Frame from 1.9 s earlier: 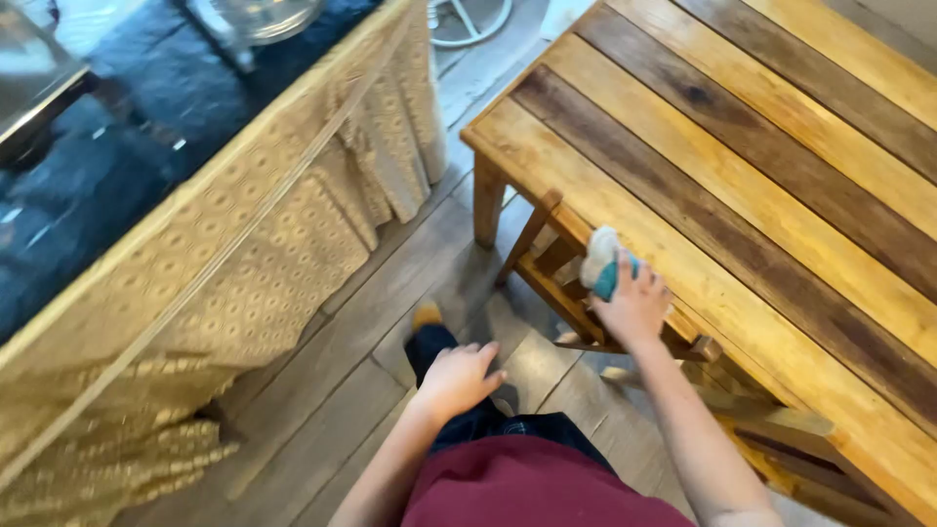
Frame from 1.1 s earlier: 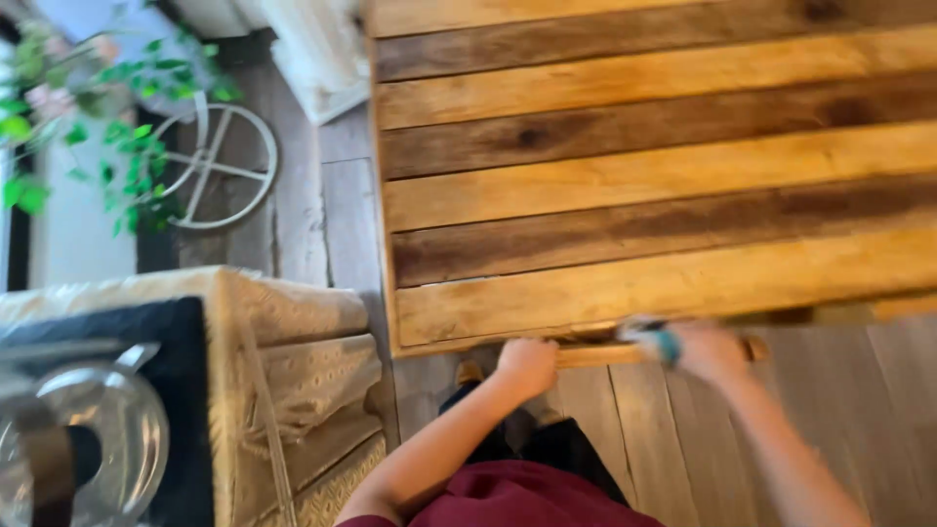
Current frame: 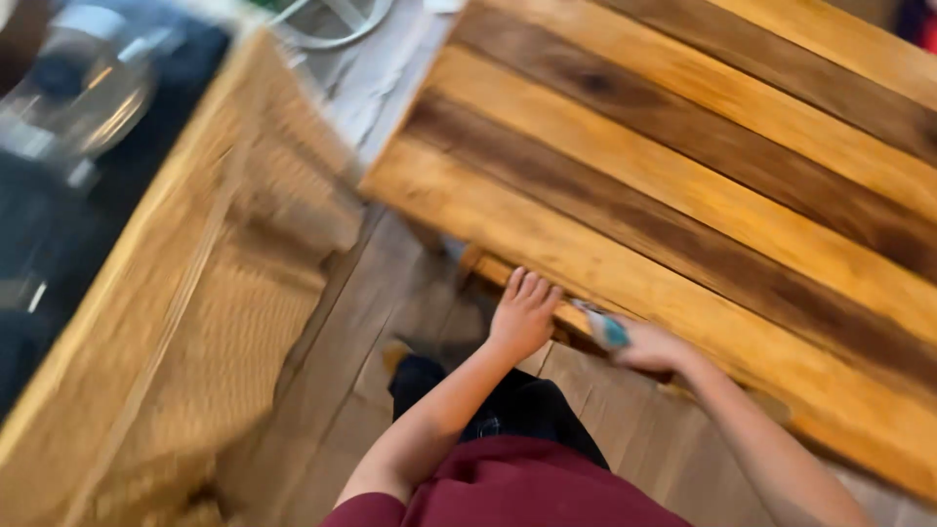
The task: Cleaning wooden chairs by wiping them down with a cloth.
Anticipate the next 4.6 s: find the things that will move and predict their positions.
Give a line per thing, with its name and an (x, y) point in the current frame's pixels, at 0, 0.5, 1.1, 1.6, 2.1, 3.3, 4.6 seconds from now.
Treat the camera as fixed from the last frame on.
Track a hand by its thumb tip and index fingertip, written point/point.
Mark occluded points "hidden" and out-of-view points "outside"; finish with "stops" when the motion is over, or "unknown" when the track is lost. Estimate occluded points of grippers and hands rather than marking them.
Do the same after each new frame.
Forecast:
white, teal and orange cloth: (608, 331) (490, 373) (444, 447) (449, 433) (407, 524) outside (395, 494)
wooden chair with slatted back: (564, 315) (453, 336) (409, 411) (409, 403) (390, 413) (331, 505) (316, 523)
left hand: (549, 323)/(553, 297) (446, 404)/(428, 368) (432, 442)/(389, 437) (416, 398)/(386, 410) (405, 455)/(377, 444) outside outside
right hand: (611, 362)/(597, 320) (502, 413)/(491, 370) (450, 484)/(429, 432) (454, 457)/(455, 428) outside/(412, 520) outside (385, 510)/(394, 488)

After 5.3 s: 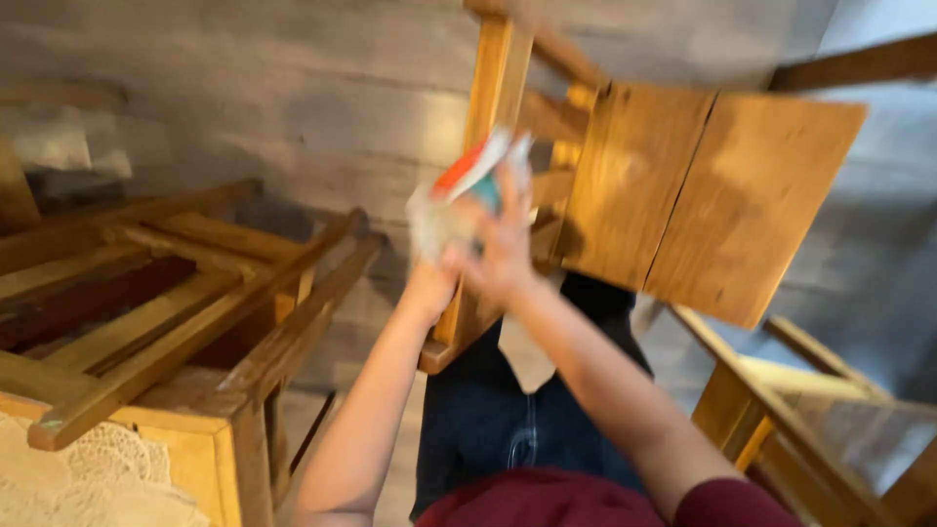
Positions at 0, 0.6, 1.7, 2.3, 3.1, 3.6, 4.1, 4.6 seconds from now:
white, teal and orange cloth: (461, 190) (510, 173) (549, 163) (445, 187) (550, 99) (533, 95) (581, 104) (507, 162)
wooden chair with slatted back: (586, 190) (596, 165) (552, 164) (558, 191) (572, 159) (593, 148) (591, 143) (600, 141)
left hand: (468, 244)/(465, 208) (458, 205)/(473, 206) (428, 196)/(421, 170) (405, 189)/(466, 169) (474, 172)/(448, 143) (498, 169)/(461, 144) (478, 155)/(445, 132) (480, 135)/(450, 106)
right hand: (443, 245)/(459, 186) (502, 177)/(525, 138) (550, 168)/(551, 160) (446, 227)/(453, 175) (526, 138)/(561, 87) (499, 125)/(520, 66) (554, 132)/(575, 87) (497, 168)/(511, 131)

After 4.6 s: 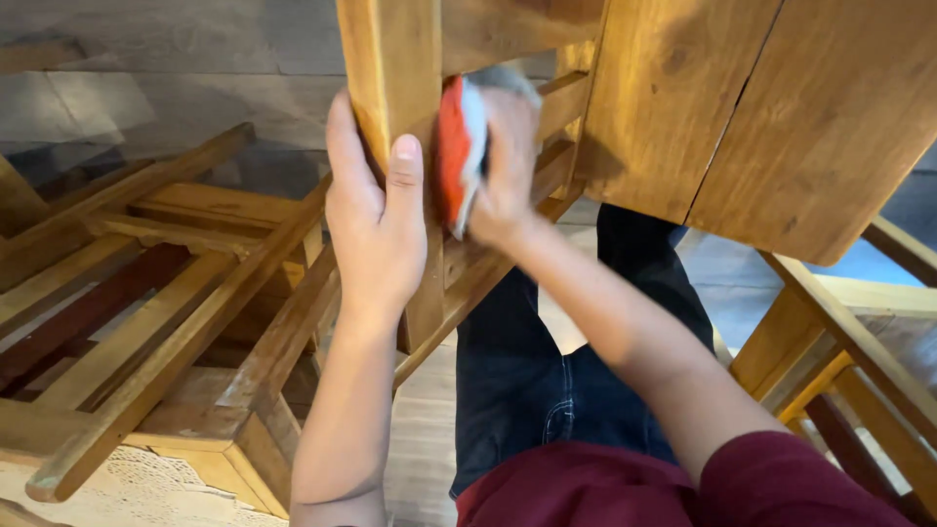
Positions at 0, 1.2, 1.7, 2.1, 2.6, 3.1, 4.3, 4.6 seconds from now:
white, teal and orange cloth: (468, 143) (519, 109) (485, 166) (538, 16) outside outside outside (593, 70)
wooden chair with slatted back: (586, 110) (562, 96) (558, 43) (543, 28) (540, 30) (540, 36) (522, 14) (520, 33)
left hand: (400, 140)/(354, 96) (397, 155)/(335, 108) (400, 174)/(357, 104) (378, 172)/(321, 118) (383, 175)/(336, 139) (399, 188)/(343, 143) (386, 186)/(327, 137) (365, 161)/(306, 106)
right hand: (455, 157)/(467, 96) (516, 83)/(519, 91) (392, 175)/(437, 111) outside/(533, 12) (448, 1)/outside outside outside (580, 58)/(562, 77)

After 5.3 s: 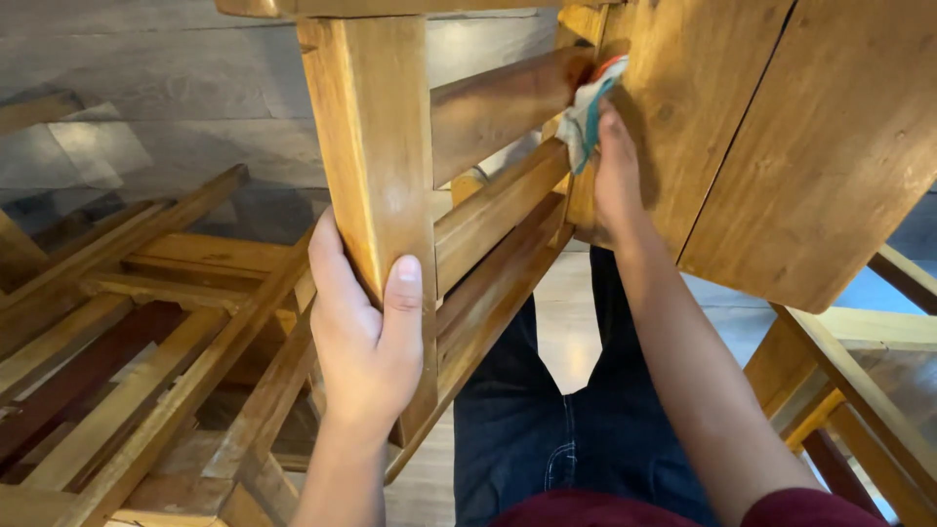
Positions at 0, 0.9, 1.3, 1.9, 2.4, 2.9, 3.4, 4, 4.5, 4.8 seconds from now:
white, teal and orange cloth: (589, 108) (627, 79) (593, 26) (617, 30) (576, 144) (589, 163) (580, 77) (591, 186) (565, 203) (570, 208)
wooden chair with slatted back: (571, 154) (556, 170) (573, 150) (539, 157) (541, 162) (522, 189) (509, 191) (530, 176) (549, 180) (553, 183)
left hand: (407, 258)/(341, 204) (404, 251)/(336, 193) (417, 257)/(348, 200) (406, 252)/(340, 196) (413, 240)/(341, 191) (405, 238)/(334, 188) (416, 253)/(343, 201) (409, 248)/(334, 191) (411, 241)/(344, 193) (399, 233)/(332, 183)
right hand: (612, 115)/(597, 96) (617, 78)/(614, 63) (549, 22)/(560, 11) (601, 25)/(599, 9) (538, 145)/(559, 115) (562, 170)/(558, 149) (553, 83)/(572, 42) (573, 201)/(568, 194) (548, 205)/(575, 172) (559, 223)/(577, 171)

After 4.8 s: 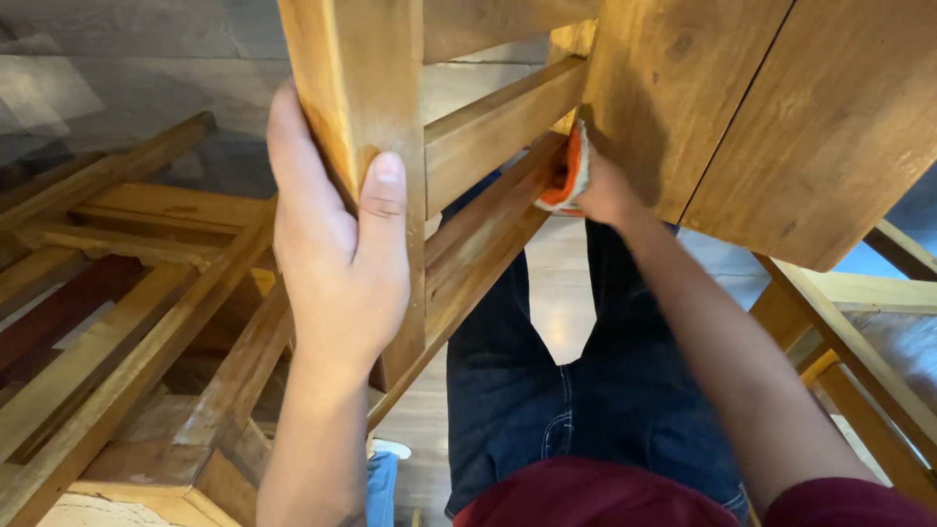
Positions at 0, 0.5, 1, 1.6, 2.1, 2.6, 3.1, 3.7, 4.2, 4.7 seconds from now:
white, teal and orange cloth: (567, 171) (456, 299) (561, 156) (677, 389) (913, 349) outside (846, 372) outside outside outside
wooden chair with slatted back: (578, 95) (593, 99) (595, 112) (807, 166) (775, 216) (822, 234) (881, 227) (867, 206) (798, 199) outside
left hand: (382, 159)/(294, 92) (405, 170)/(317, 103) (430, 175)/(335, 109) (814, 284)/(724, 109) (885, 310)/(875, 186) (832, 365)/(836, 309) (881, 454)/(837, 333) outside outside outside
right hand: (554, 187)/(575, 131) (427, 325)/(439, 232) (541, 157)/(543, 146) (617, 390)/(682, 333) (821, 368)/outside (918, 406)/outside (845, 500)/outside (800, 425)/(858, 353) (822, 473)/(812, 406) outside

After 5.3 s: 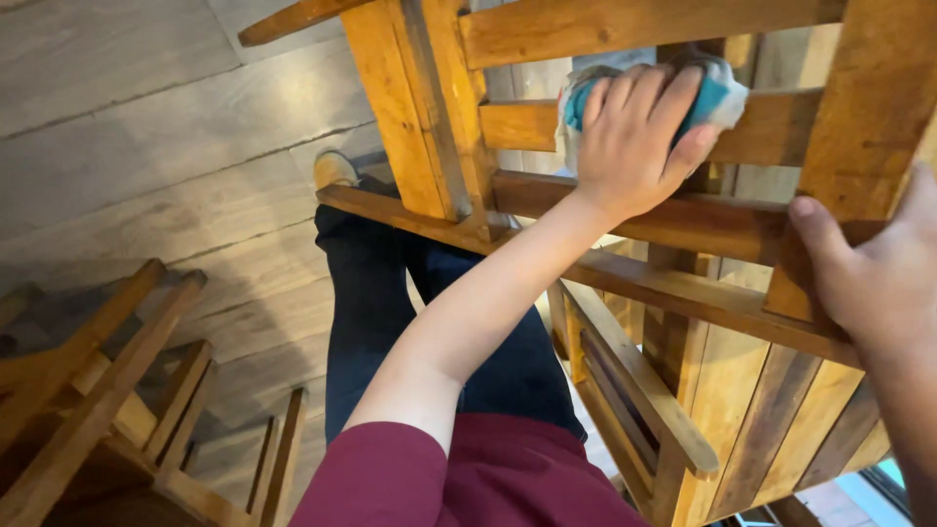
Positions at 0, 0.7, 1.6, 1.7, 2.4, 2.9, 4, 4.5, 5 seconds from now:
white, teal and orange cloth: (651, 105) (800, 136) outside outside (471, 178) (434, 17) hidden hidden hidden
wooden chair with slatted back: (571, 139) (568, 137) (586, 132) (578, 130) (568, 125) (557, 128) (558, 121) (573, 125) (576, 130)
left hand: (710, 117)/(688, 63) (853, 202)/(853, 125) outside outside (493, 192)/(452, 169) (444, 13)/(403, 7) unknown
right hand: (800, 207)/(866, 166) (808, 216)/(870, 183) (836, 205)/(873, 188) (842, 203)/(871, 183) (847, 202)/(843, 247) (817, 209)/(823, 212) (792, 197)/(834, 179) (810, 202)/(839, 188) (819, 217)/(850, 195)

